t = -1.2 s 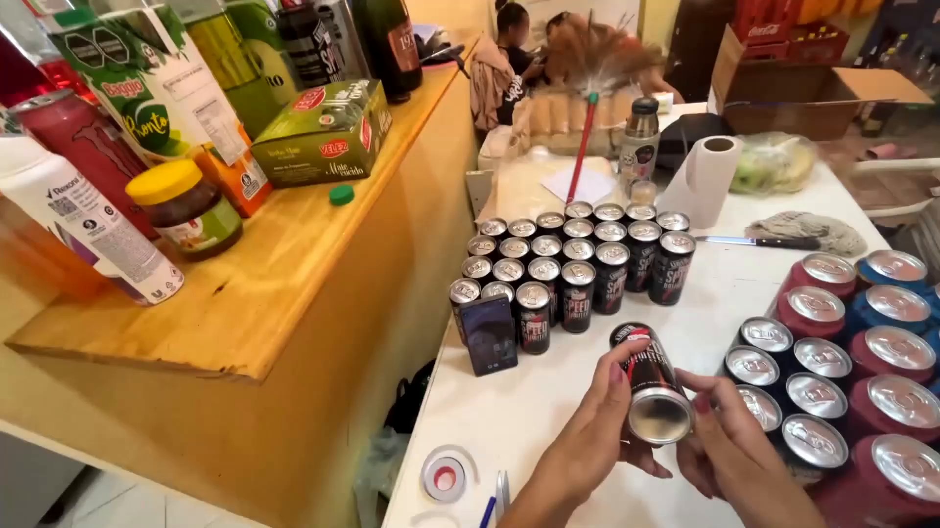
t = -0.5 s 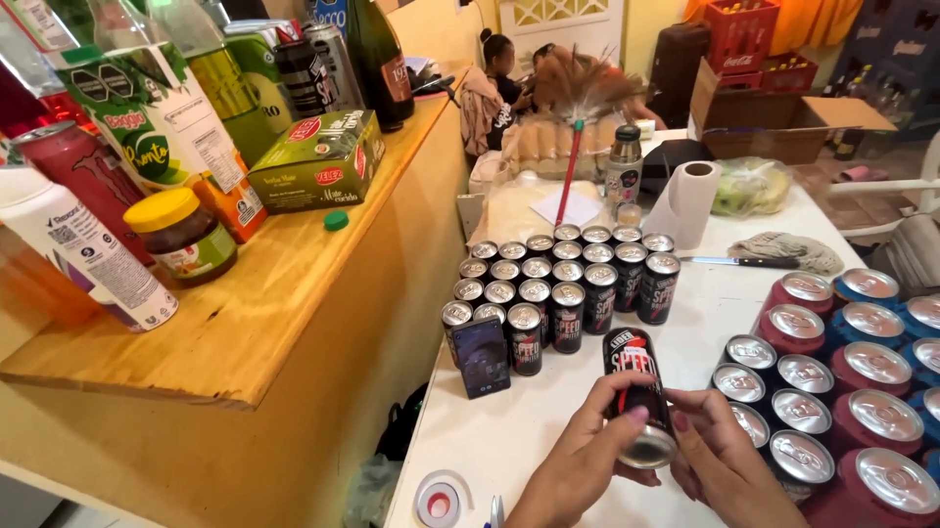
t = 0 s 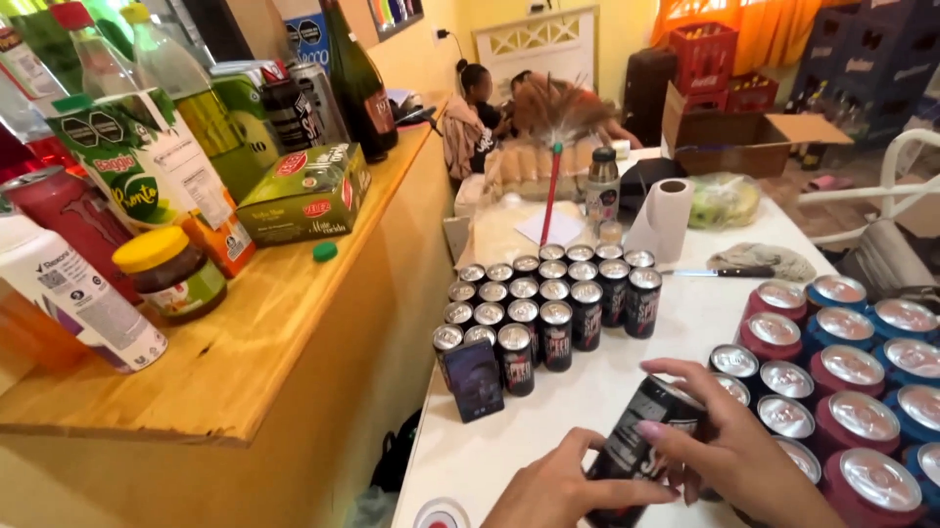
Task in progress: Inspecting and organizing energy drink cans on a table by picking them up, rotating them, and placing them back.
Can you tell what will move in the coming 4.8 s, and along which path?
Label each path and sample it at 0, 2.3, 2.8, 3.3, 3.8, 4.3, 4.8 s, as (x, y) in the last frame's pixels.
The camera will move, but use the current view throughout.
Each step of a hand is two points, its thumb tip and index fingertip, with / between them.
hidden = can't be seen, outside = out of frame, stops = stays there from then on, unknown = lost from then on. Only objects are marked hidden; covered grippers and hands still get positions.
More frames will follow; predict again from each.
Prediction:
black Speed energy drink can: (640, 447) (675, 339) (698, 327) stops
black Speed energy drink can: (640, 304) (640, 304) (630, 288) (625, 308) (583, 367) (570, 379) (593, 385)
right hand: (644, 429)/(639, 373) (704, 327)/(693, 314) (639, 290)/(657, 265) (626, 302)/(641, 279) (578, 321)/(596, 323) outside/(689, 411) (905, 466)/(864, 455)

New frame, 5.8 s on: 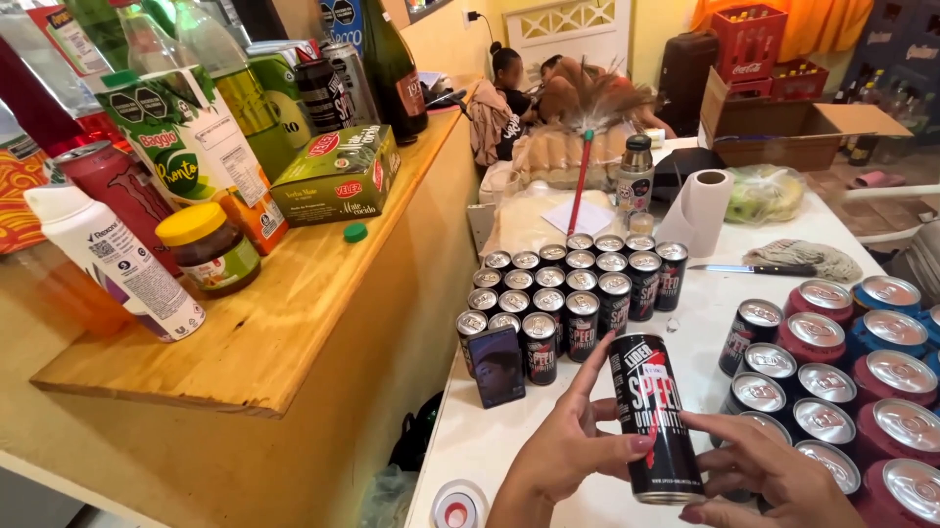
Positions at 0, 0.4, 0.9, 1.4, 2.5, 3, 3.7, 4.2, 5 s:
left hand: (648, 439)/(611, 334) (640, 452)/(596, 330) (637, 435)/(599, 333) (648, 443)/(610, 336) (641, 440)/(608, 342) (632, 421)/(619, 359) (621, 389)/(626, 370) stops
right hand: (695, 515)/(683, 418) (687, 496)/(675, 404) (697, 503)/(678, 410) (840, 392)/(758, 364) (687, 455)/(663, 393) (696, 435)/(668, 376) (688, 417)/(662, 370) (696, 406)/(660, 371) (693, 406)/(660, 372)

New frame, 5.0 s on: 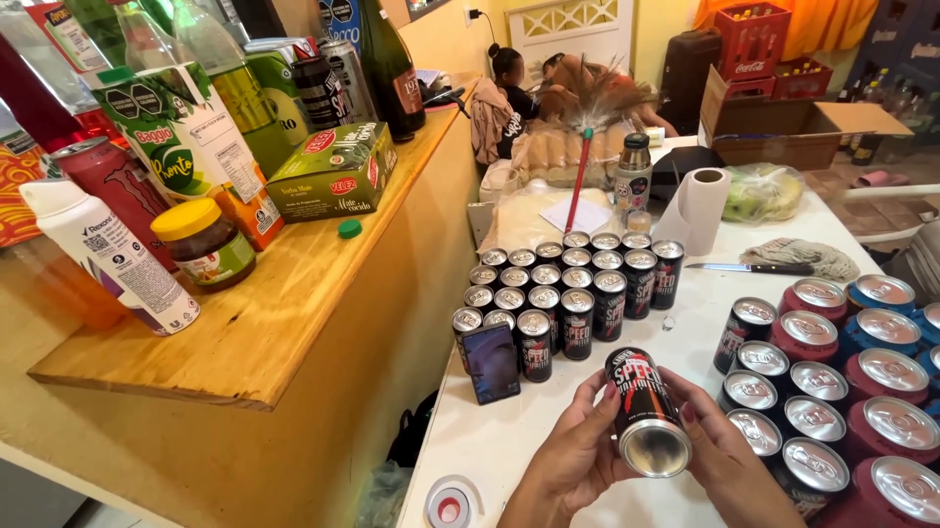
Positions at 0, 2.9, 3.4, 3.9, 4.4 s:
black Speed energy drink can: (645, 412) hidden hidden hidden (742, 286)
black Speed energy drink can: (664, 274) (664, 274) (665, 276) (680, 289) (628, 400)
right hand: (685, 406)/(654, 371) (695, 274)/(710, 250) (672, 270)/(663, 241) (690, 286)/(685, 256) (670, 368)/(652, 305)

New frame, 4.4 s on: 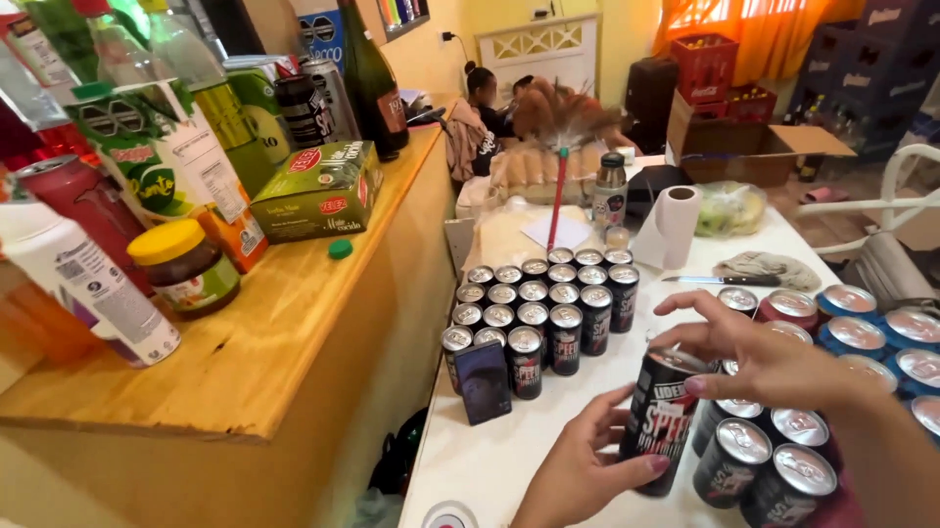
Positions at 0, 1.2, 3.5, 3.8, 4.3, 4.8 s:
black Speed energy drink can: (660, 421) (656, 442) (647, 425) stops
left hand: (665, 461)/(635, 389) (666, 446)/(643, 411) (654, 427)/(633, 400) stops
right hand: (684, 386)/(660, 324) (768, 386)/(735, 369) outside/(849, 375) (842, 373)/(756, 364) (731, 391)/(671, 390) (712, 397)/(659, 397)

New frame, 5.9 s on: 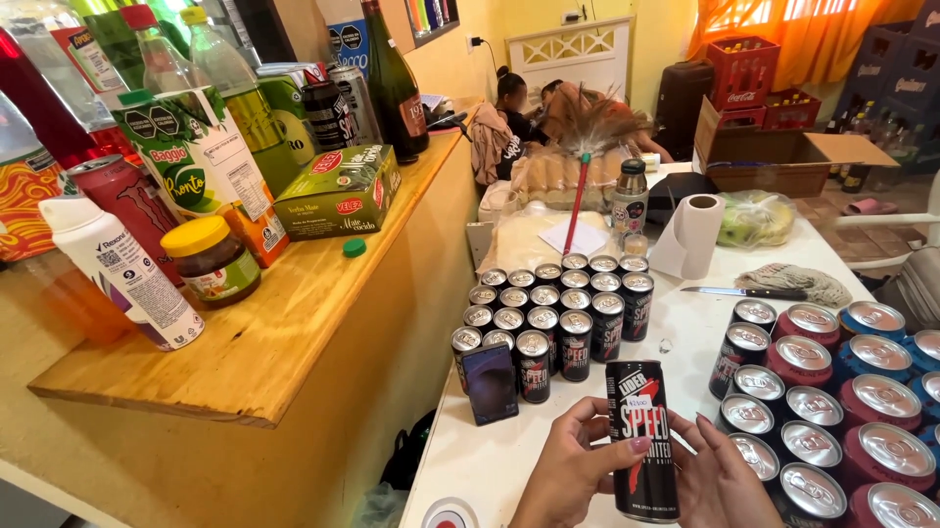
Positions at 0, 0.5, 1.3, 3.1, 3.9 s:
right hand: (696, 417)/(650, 411) (745, 406)/(681, 398) (923, 399)/(886, 356) (844, 394)/(857, 372) (837, 416)/(739, 388)

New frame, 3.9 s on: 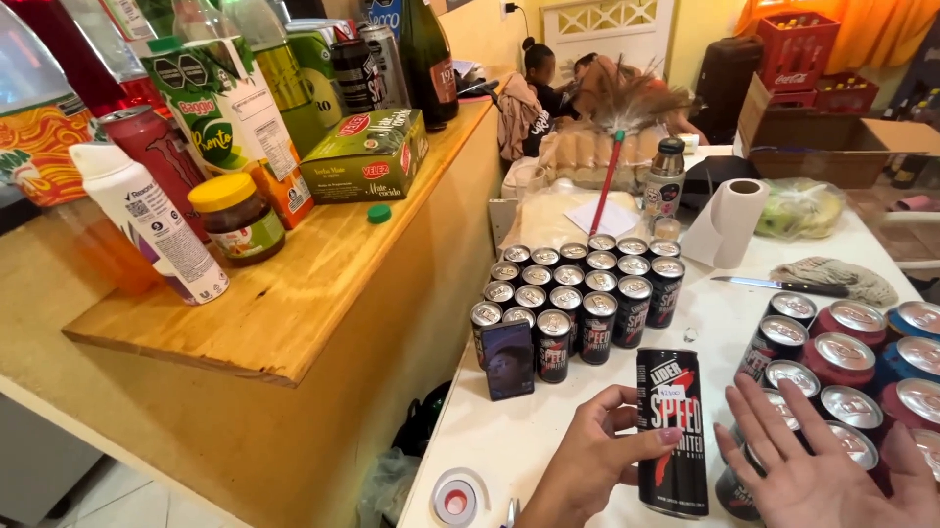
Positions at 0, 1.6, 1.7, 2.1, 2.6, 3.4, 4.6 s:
left hand: (676, 429)/(661, 404) (684, 436)/(664, 409) (686, 436)/(665, 410) (678, 429)/(661, 405) (669, 423)/(663, 411) (624, 403)/(656, 390) (617, 390)/(657, 392)

